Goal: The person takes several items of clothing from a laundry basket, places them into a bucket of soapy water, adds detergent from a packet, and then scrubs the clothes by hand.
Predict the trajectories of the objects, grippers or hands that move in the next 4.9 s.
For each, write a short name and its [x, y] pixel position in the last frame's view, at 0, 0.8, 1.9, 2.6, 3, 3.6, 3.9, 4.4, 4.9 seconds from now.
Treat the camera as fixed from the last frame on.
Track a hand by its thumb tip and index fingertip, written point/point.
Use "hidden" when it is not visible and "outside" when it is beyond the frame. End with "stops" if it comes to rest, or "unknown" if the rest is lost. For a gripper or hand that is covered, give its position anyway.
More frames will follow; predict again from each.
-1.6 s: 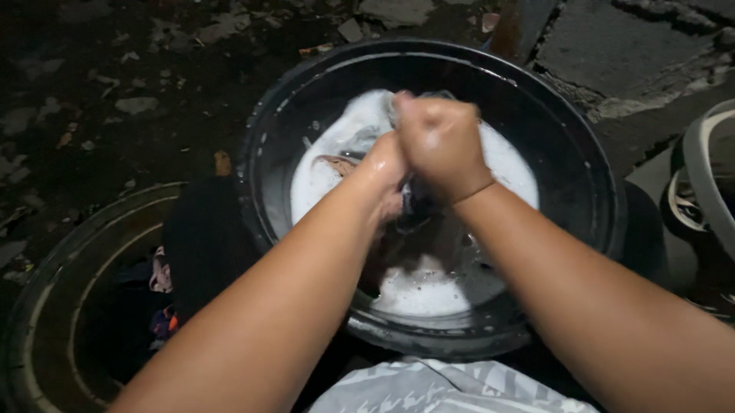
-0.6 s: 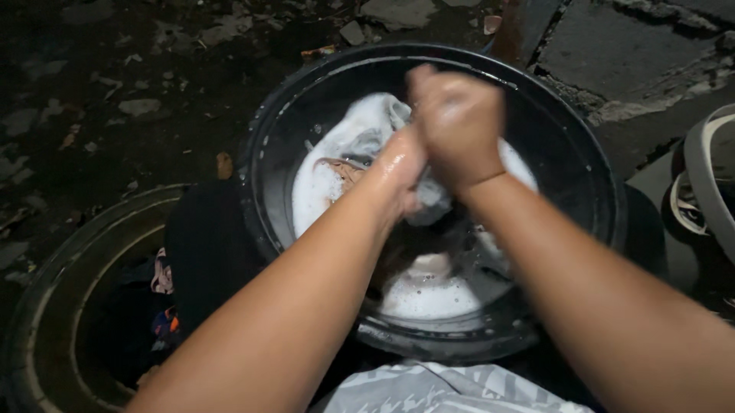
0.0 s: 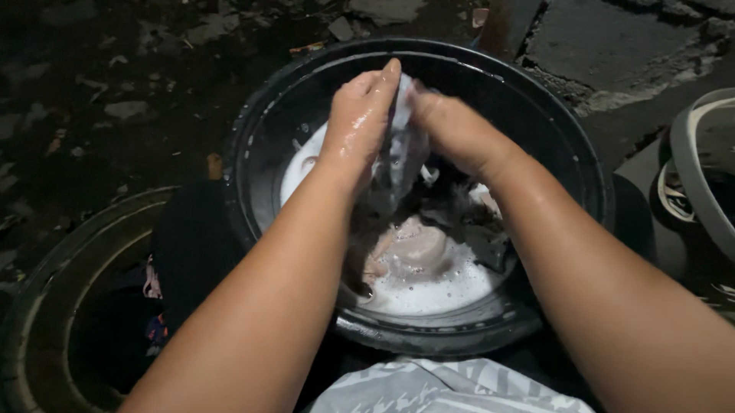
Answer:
grey underwear with dark trim: [404, 149] [416, 221] [448, 141] [425, 226] [435, 166] [426, 186] [405, 143] [439, 186] [427, 161]
left hand: [398, 65]/[409, 91] [384, 120]/[396, 127] [428, 83]/[420, 124] [414, 110]/[444, 126] [408, 100]/[412, 120] [396, 101]/[404, 123] [330, 68]/[359, 76] [434, 111]/[458, 136] [396, 73]/[410, 94]
right hand: [412, 97]/[403, 109] [367, 121]/[377, 144] [527, 43]/[478, 57] [392, 107]/[396, 133] [503, 99]/[477, 104] [450, 73]/[423, 82] [427, 94]/[427, 114] [414, 77]/[416, 99] [435, 75]/[429, 83]

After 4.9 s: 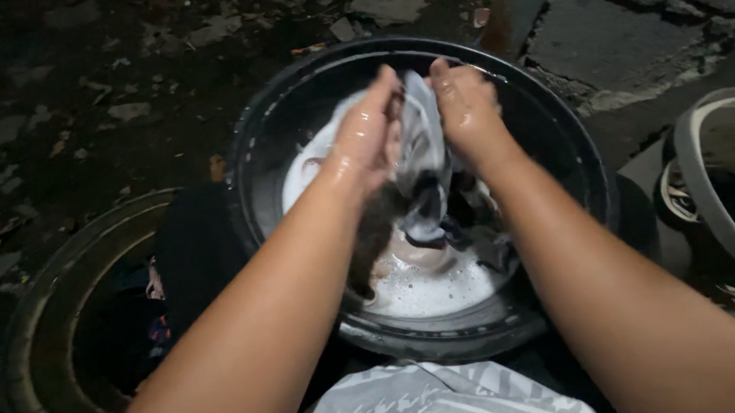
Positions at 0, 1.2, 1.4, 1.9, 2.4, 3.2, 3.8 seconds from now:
grey underwear with dark trim: [423, 161] [418, 219] [433, 148] [410, 139] [415, 205] [421, 164] [426, 198]
left hand: [388, 71]/[404, 93] [389, 100]/[426, 109] [385, 68]/[441, 95] [361, 61]/[389, 75] [411, 112]/[440, 125] [398, 73]/[417, 105] [407, 103]/[436, 113]
right hand: [428, 73]/[422, 81] [372, 116]/[387, 130] [485, 56]/[477, 85] [444, 66]/[435, 110] [377, 87]/[387, 115] [444, 66]/[440, 105] [385, 76]/[393, 108]

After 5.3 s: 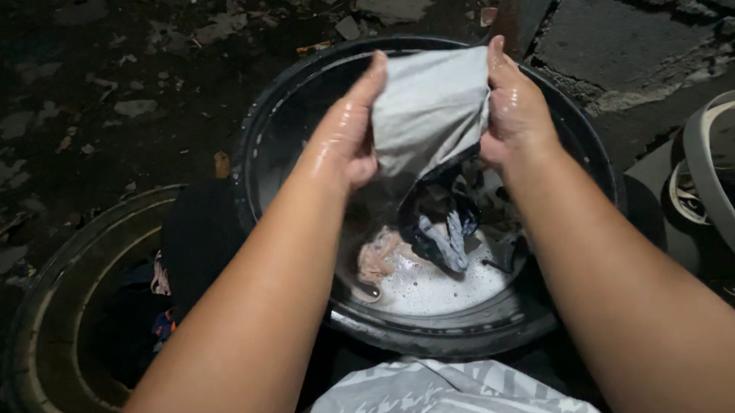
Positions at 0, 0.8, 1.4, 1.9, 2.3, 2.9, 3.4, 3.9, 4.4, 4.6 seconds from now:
grey underwear with dark trim: [434, 138] [423, 220] [440, 140] [417, 231] [426, 224] [416, 225] [425, 222] [394, 139] [436, 197] [424, 213]
left hand: [377, 54]/[417, 76] [377, 107]/[426, 121] [403, 63]/[404, 53] [386, 103]/[413, 110] [391, 94]/[429, 114] [389, 93]/[430, 102] [412, 98]/[443, 118] [331, 45]/[380, 59] [420, 110]/[441, 120] [411, 101]/[437, 110]
right hand: [496, 35]/[460, 40] [381, 119]/[389, 135] [508, 39]/[487, 55] [360, 137]/[372, 149] [385, 104]/[397, 125] [384, 94]/[378, 123] [391, 87]/[402, 123] [407, 96]/[399, 106] [392, 67]/[400, 96] [390, 95]/[399, 116]

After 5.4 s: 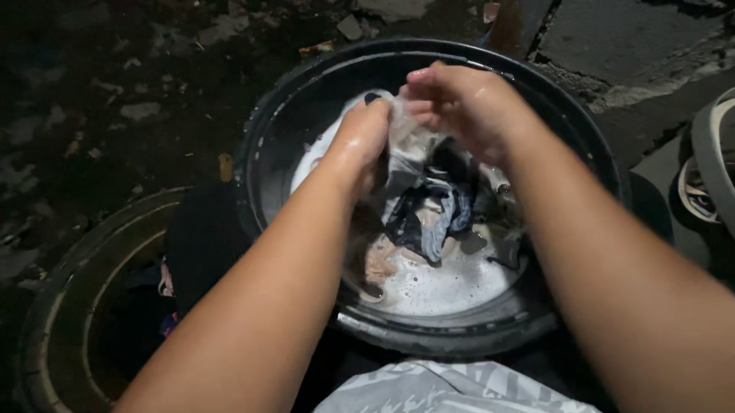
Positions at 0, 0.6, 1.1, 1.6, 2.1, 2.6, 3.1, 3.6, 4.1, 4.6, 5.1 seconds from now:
grey underwear with dark trim: [423, 195] [407, 228] [417, 181] [420, 132] [428, 178] [429, 156] [397, 158] [404, 221] [385, 128] [417, 203] [409, 177]
left hand: [389, 103]/[410, 109] [381, 102]/[410, 103] [404, 99]/[422, 116] [383, 66]/[413, 97] [406, 97]/[430, 113] [424, 107]/[419, 122] [358, 81]/[405, 93] [391, 99]/[418, 99] [310, 42]/[344, 49] [415, 98]/[433, 117] [396, 103]/[415, 118]
right hand: [438, 75]/[417, 85] [348, 106]/[366, 128] [390, 85]/[397, 93] [476, 12]/[454, 31] [395, 60]/[402, 86] [431, 59]/[442, 100] [386, 58]/[379, 88] [356, 103]/[367, 120] [399, 103]/[405, 112] [387, 68]/[397, 107] [405, 75]/[418, 86]

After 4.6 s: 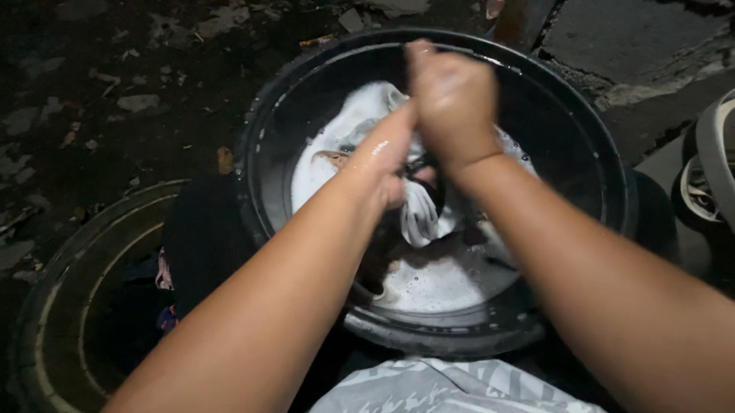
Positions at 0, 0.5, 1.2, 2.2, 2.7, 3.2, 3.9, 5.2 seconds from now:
grey underwear with dark trim: [425, 201] [418, 174] [412, 191] [423, 156] [415, 202] [416, 200] [402, 133] [407, 158]
left hand: [427, 94]/[444, 114] [407, 98]/[426, 114] [390, 59]/[429, 75] [421, 86]/[416, 99] [398, 86]/[432, 93] [408, 93]/[439, 113] [340, 31]/[375, 61] [366, 50]/[397, 67]
right hand: [402, 61]/[410, 103] [420, 70]/[432, 82] [407, 71]/[410, 70] [432, 69]/[420, 112] [400, 79]/[410, 93] [388, 99]/[398, 115] [423, 100]/[425, 103] [430, 75]/[442, 123]

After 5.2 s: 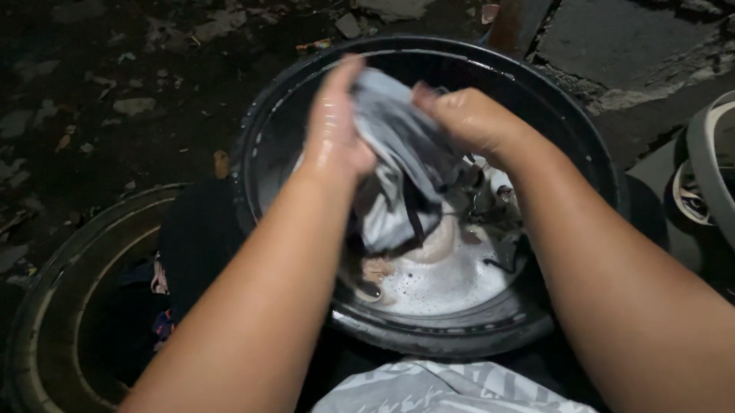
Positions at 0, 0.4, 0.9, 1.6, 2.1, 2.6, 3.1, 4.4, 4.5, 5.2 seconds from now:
grey underwear with dark trim: [402, 161] [402, 229] [415, 197] [393, 135] [406, 225] [414, 218] [417, 184] [404, 200] [423, 184] [406, 214]
left hand: [359, 53]/[391, 70] [371, 77]/[412, 90] [410, 83]/[446, 113] [350, 71]/[386, 78] [399, 91]/[426, 104] [408, 207]/[402, 198] [407, 214]/[400, 208] [396, 96]/[423, 100] [416, 86]/[443, 101] [408, 94]/[437, 102]
right hand: [423, 78]/[437, 125] [360, 89]/[360, 116] [400, 79]/[406, 106] [415, 58]/[389, 76] [377, 113]/[384, 128] [431, 201]/[423, 199] [450, 207]/[431, 197] [381, 121]/[383, 116] [417, 93]/[422, 100] [382, 104]/[394, 114]

